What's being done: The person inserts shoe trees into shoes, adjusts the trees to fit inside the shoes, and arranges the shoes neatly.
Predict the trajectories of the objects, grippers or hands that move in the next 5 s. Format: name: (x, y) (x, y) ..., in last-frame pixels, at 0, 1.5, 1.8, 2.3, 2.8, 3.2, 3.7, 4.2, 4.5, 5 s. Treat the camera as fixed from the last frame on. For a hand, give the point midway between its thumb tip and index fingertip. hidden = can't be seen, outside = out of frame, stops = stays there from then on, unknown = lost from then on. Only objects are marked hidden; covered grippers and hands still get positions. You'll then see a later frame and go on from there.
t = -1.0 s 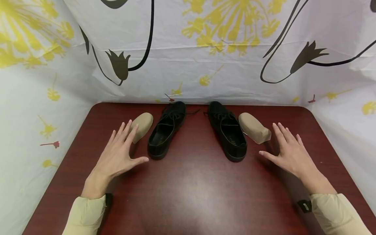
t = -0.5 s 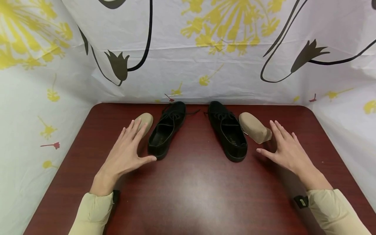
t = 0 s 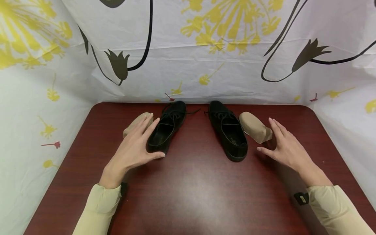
left hand: (165, 138) (191, 129) unknown
right hand: (267, 134) (262, 128) stops

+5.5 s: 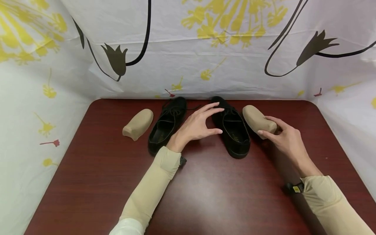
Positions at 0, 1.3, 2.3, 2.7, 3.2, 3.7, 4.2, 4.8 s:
beige foam shoe tree: (258, 121) (263, 123) (262, 128) (262, 131) (259, 135) (256, 138) (252, 139) (247, 137)
right hand: (266, 124) (270, 127) (270, 132) (270, 134) (268, 137) (264, 139) (260, 139) (253, 137)

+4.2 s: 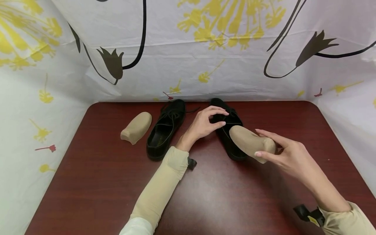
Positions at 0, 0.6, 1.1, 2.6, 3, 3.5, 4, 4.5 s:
beige foam shoe tree: (251, 143) (246, 141) (245, 140) (240, 138) stops
right hand: (259, 142) (252, 140) (251, 138) (247, 132) (246, 130) (242, 137) stops

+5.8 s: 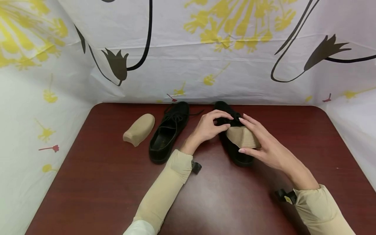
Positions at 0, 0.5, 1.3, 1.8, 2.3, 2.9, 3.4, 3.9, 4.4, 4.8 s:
beige foam shoe tree: (243, 137) (242, 137) (239, 135) (237, 134) (237, 133) stops
right hand: (244, 136) (245, 135) (245, 133) (242, 130) (243, 127) (243, 123) stops

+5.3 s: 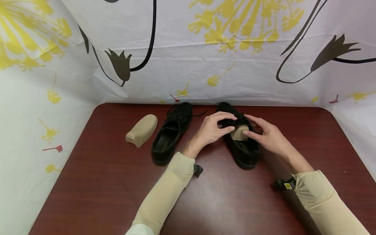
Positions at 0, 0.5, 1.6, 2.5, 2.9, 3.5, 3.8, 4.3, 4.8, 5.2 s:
beige foam shoe tree: (239, 133) (241, 133) (241, 133) (246, 133) (251, 135) (259, 135) (264, 136) (270, 136) (278, 135) (280, 136)
black lace-up shoe: (239, 135) (239, 135) (240, 135) (246, 136) (249, 138) (257, 138) (262, 139) (268, 139) (276, 139) (278, 139)
left hand: (239, 124) (239, 124) (239, 123) (245, 123) (249, 125) (257, 124) (262, 125) (268, 125) (276, 125) (277, 124)
right hand: (247, 123) (251, 120) (251, 121) (257, 123) (262, 124) (269, 123) (275, 124) (282, 125) (291, 125) (293, 125)

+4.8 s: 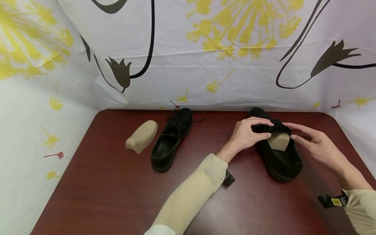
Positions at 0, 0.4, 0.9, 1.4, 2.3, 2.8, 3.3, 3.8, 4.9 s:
beige foam shoe tree: (278, 141) (281, 141) (290, 141) (294, 140) (298, 140) (299, 141) (300, 139) (304, 140) (304, 141)
black lace-up shoe: (277, 145) (279, 145) (287, 144) (291, 144) (294, 144) (296, 145) (297, 143) (301, 144) (302, 144)
left hand: (276, 130) (278, 129) (286, 128) (289, 129) (294, 128) (296, 129) (298, 127) (301, 128) (303, 130)
right hand: (292, 130) (294, 130) (302, 129) (306, 130) (309, 129) (311, 129) (312, 128) (316, 128) (318, 129)

